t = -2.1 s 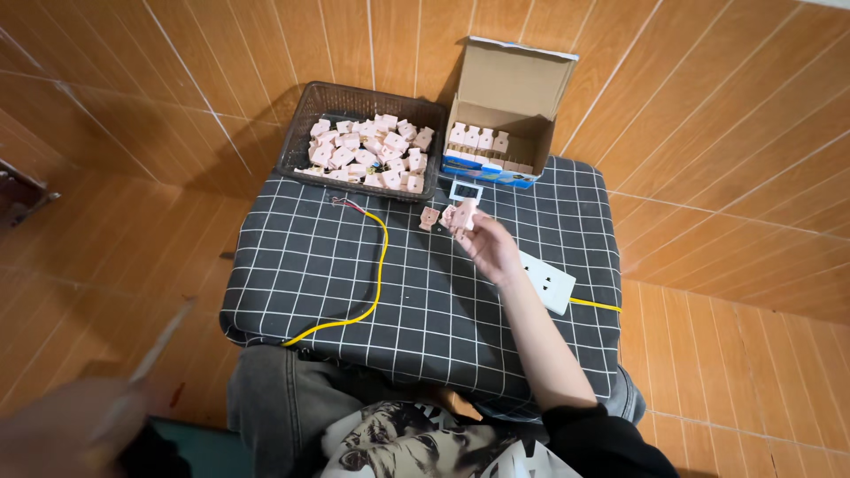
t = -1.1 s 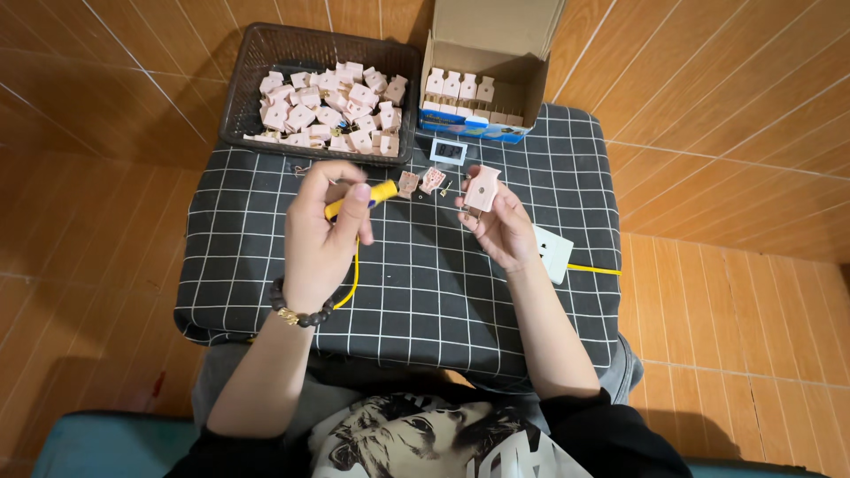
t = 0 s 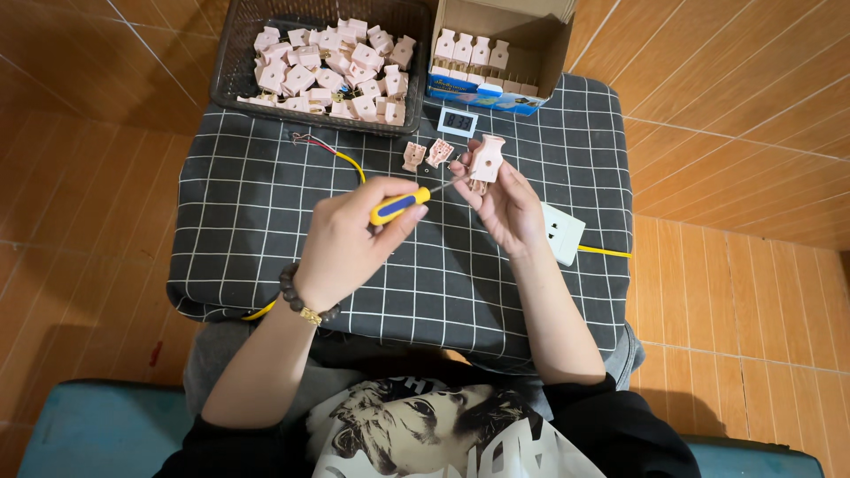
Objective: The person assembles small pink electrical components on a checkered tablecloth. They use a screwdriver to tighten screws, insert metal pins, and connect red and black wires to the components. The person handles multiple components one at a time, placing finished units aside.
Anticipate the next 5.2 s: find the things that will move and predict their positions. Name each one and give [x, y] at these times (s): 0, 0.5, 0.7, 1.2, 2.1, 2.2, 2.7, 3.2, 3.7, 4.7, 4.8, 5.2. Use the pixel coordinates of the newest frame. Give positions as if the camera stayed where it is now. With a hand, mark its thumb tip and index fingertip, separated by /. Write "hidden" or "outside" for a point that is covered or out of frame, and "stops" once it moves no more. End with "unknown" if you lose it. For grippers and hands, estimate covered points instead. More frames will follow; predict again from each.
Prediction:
yellow and blue screwdriver: [414, 200] [430, 218] [432, 215] [412, 204] [400, 199] [395, 202] [391, 204] [415, 228] [426, 234] [413, 215] [408, 212] [419, 205]
pink plug body: [487, 159] [486, 173] [484, 175] [479, 181] [475, 181] [475, 183] [493, 171] [502, 183] [497, 187] [464, 188] [466, 184] [483, 172]
left hand: [416, 205]/[416, 184] [432, 230]/[432, 211] [426, 234]/[429, 217] [412, 204]/[397, 210] [392, 192]/[400, 175] [382, 178]/[382, 164] [376, 192]/[381, 192] [407, 244]/[410, 219] [419, 247]/[429, 226] [414, 219]/[385, 217] [412, 208]/[382, 217] [420, 217]/[416, 201]
right hand: [501, 164]/[472, 146] [506, 175]/[472, 162] [504, 174]/[466, 166] [482, 191]/[470, 165] [477, 193]/[470, 163] [476, 196]/[468, 165] [505, 177]/[474, 159] [523, 185]/[480, 170] [517, 192]/[477, 173] [475, 193]/[457, 179] [473, 190]/[457, 176] [489, 178]/[472, 164]

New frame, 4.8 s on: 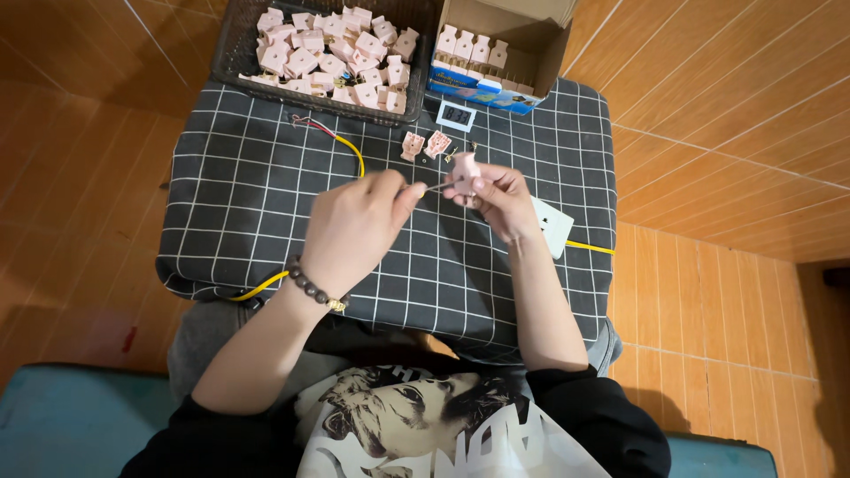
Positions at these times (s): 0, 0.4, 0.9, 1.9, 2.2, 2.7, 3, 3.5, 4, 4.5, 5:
yellow and blue screwdriver: [416, 193] [426, 187] [389, 167] [380, 165] [391, 180] [422, 190] [438, 200] [452, 215] [459, 218] [457, 224] [438, 205]
pink plug body: [466, 174] [483, 163] [476, 164] [491, 155] [504, 168] [538, 170] [527, 175] [520, 181] [513, 180] [509, 181] [495, 179]
left hand: [420, 189]/[389, 197] [426, 199]/[423, 184] [397, 169]/[396, 160] [375, 158]/[379, 148] [386, 167]/[389, 160] [421, 201]/[413, 180] [437, 205]/[441, 192] [451, 227]/[455, 211] [463, 233]/[458, 219] [452, 241]/[452, 227] [445, 213]/[423, 205]
right hand: [473, 180]/[457, 166] [489, 169]/[472, 155] [491, 168]/[475, 136] [483, 170]/[503, 134] [509, 181]/[504, 149] [569, 157]/[519, 134] [557, 160]/[502, 145] [555, 168]/[501, 167] [547, 177]/[499, 163] [537, 181]/[492, 162] [509, 179]/[482, 168]

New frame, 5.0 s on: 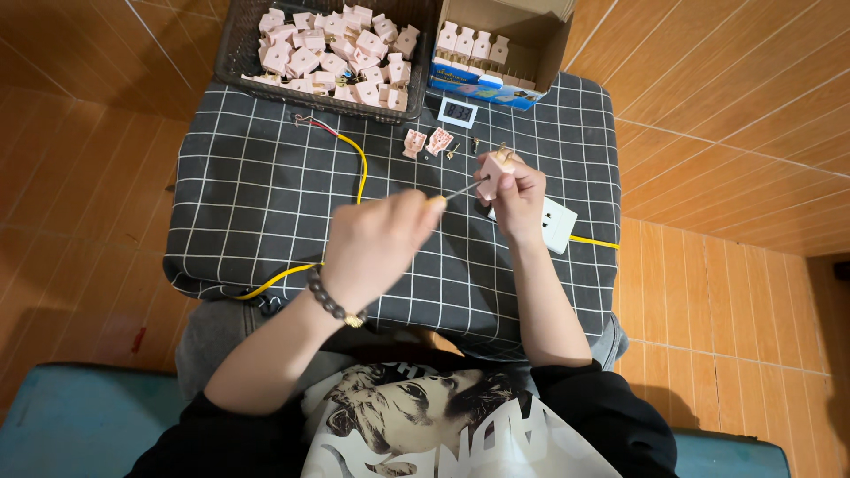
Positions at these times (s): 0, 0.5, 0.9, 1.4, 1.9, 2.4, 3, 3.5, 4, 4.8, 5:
yellow and blue screwdriver: [436, 202] [444, 179] [451, 170] [408, 170] [407, 177] [411, 184] [391, 189] [378, 188] [372, 203] [410, 248] [405, 240]
pink plug body: [494, 175] [493, 174] [501, 165] [483, 171] [481, 173] [483, 167] [468, 175] [454, 178] [442, 191] [476, 167] [477, 176]
left hand: [443, 209]/[421, 202] [418, 181]/[423, 178] [427, 194]/[430, 173] [395, 164]/[403, 159] [394, 159]/[394, 154] [410, 187]/[414, 137] [385, 154]/[389, 148] [376, 148]/[378, 145] [378, 173]/[375, 173] [412, 235]/[414, 234] [421, 240]/[428, 235]
right hand: [508, 175]/[482, 165] [504, 166]/[479, 162] [516, 160]/[486, 153] [488, 167]/[468, 167] [486, 165]/[465, 171] [493, 157]/[469, 157] [472, 162]/[454, 168] [453, 160]/[444, 177] [431, 196]/[441, 194] [496, 149]/[457, 150] [500, 160]/[456, 155]

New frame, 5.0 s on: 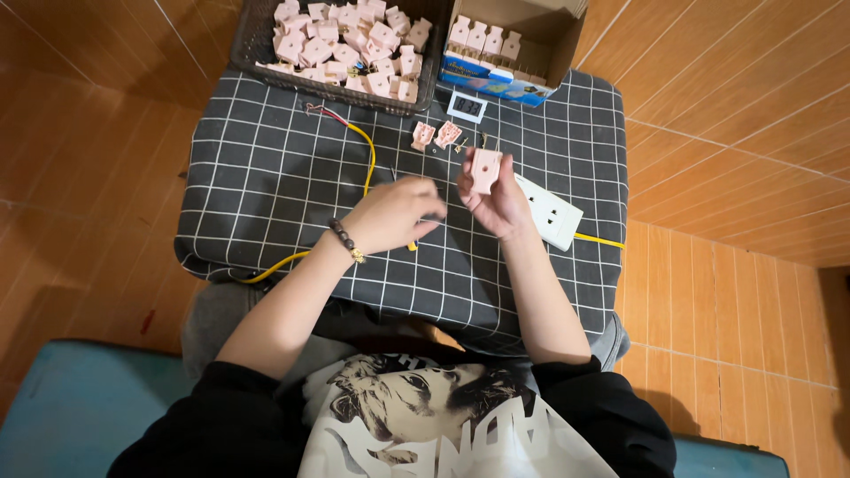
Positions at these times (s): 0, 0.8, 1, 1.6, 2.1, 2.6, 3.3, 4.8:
yellow and blue screwdriver: [410, 243] [410, 243] [410, 243] [415, 203] [448, 161] [429, 170] [471, 134] [477, 138]
pink plug body: [485, 170] [488, 179] [493, 176] [478, 161] [488, 166] [499, 165] [499, 165] [504, 161]
pink plug cover: [485, 170] [425, 138] [420, 179] [424, 196] stops
brass plug pin: [483, 142] [485, 160] [488, 156] [473, 142] [484, 146] [494, 146] stops
brass plug pin: [497, 143] [499, 163] [501, 157] [485, 142] [495, 146] [507, 148] [508, 155] [512, 153]
left hand: [427, 231]/[434, 227] [435, 163]/[424, 128] [425, 197]/[411, 169] [407, 247]/[416, 239] [406, 199]/[411, 189] [399, 210]/[398, 208] [443, 204]/[448, 191] [452, 186]/[440, 164]
right hand: [508, 155]/[464, 149] [516, 168]/[466, 160] [524, 164]/[470, 156] [496, 142]/[460, 147] [483, 165]/[467, 146] [489, 165]/[480, 141] [490, 164]/[484, 143] [492, 162]/[490, 143]

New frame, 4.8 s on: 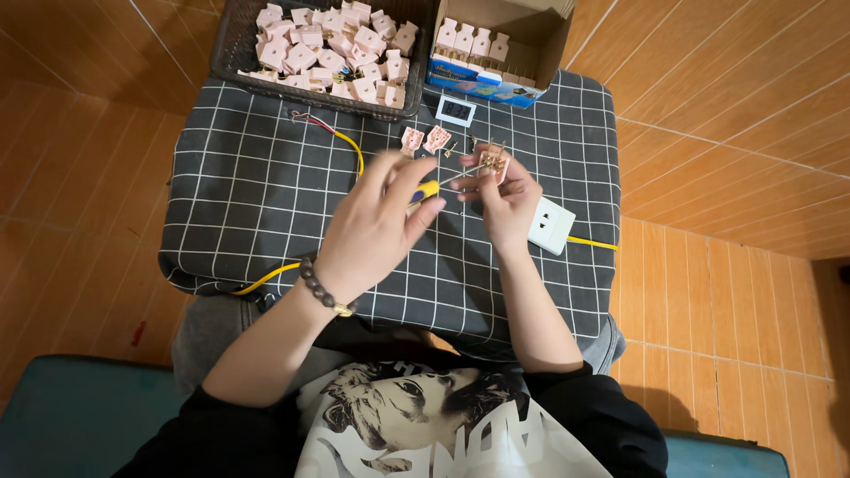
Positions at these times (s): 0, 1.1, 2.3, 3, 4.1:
yellow and blue screwdriver: [426, 191] [404, 176] [408, 176] [400, 170] [367, 189]
pink plug body: [493, 167] [471, 173] [436, 200] [432, 190] [465, 178]
brass plug pin: [487, 157] [466, 154] hidden [380, 248] [380, 248]
brass plug pin: [501, 159] [476, 153] hidden hidden [472, 164]
left hand: [438, 197]/[425, 174] [417, 178]/[401, 166] [430, 181]/[426, 175] [418, 173]/[407, 173] [399, 169]/[389, 192]
right hand: [481, 168]/[478, 149] [467, 172]/[453, 154] [426, 206]/[409, 193] [431, 192]/[415, 168] [476, 176]/[465, 151]

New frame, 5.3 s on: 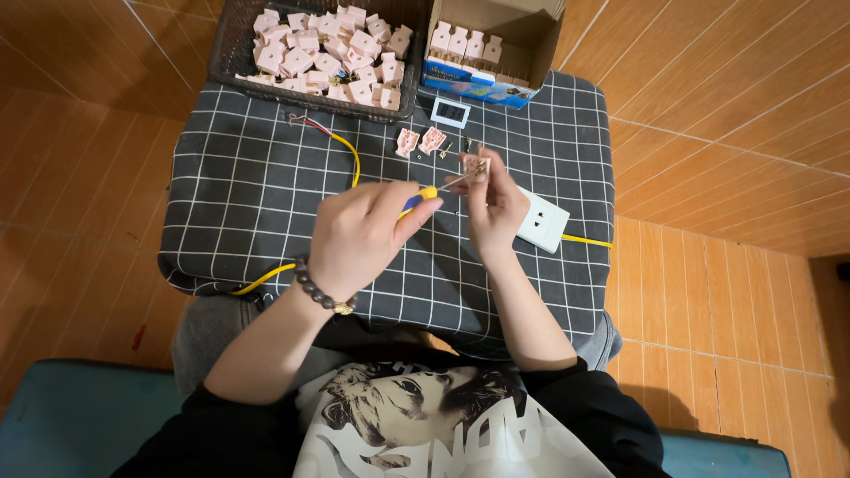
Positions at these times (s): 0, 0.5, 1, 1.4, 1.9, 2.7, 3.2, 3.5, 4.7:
yellow and blue screwdriver: [424, 197] [425, 189] [424, 190] [420, 181] [372, 154] hidden hidden hidden hidden
pink plug body: [475, 170] [484, 165] [486, 168] [485, 164] [481, 160] [475, 159] [482, 167] [474, 160] [430, 200]
brass plug pin: [482, 162] [489, 160] [490, 162] [492, 158] [487, 145] [479, 144] [480, 143] [478, 145] [421, 178]
left hand: [433, 206]/[420, 193] [428, 192]/[412, 184] [429, 190]/[420, 168] [429, 192]/[422, 146] [372, 146]/[374, 144] [408, 211]/[411, 202] [403, 206]/[404, 199] [393, 203]/[397, 196] [409, 164]/[417, 164]
right hand: [483, 173]/[483, 147] [490, 171]/[492, 146] [489, 171]/[494, 146] [489, 169]/[492, 146] [493, 157]/[480, 137] [483, 158]/[465, 138] [490, 160]/[464, 143] [482, 160]/[462, 140] [426, 190]/[423, 184]

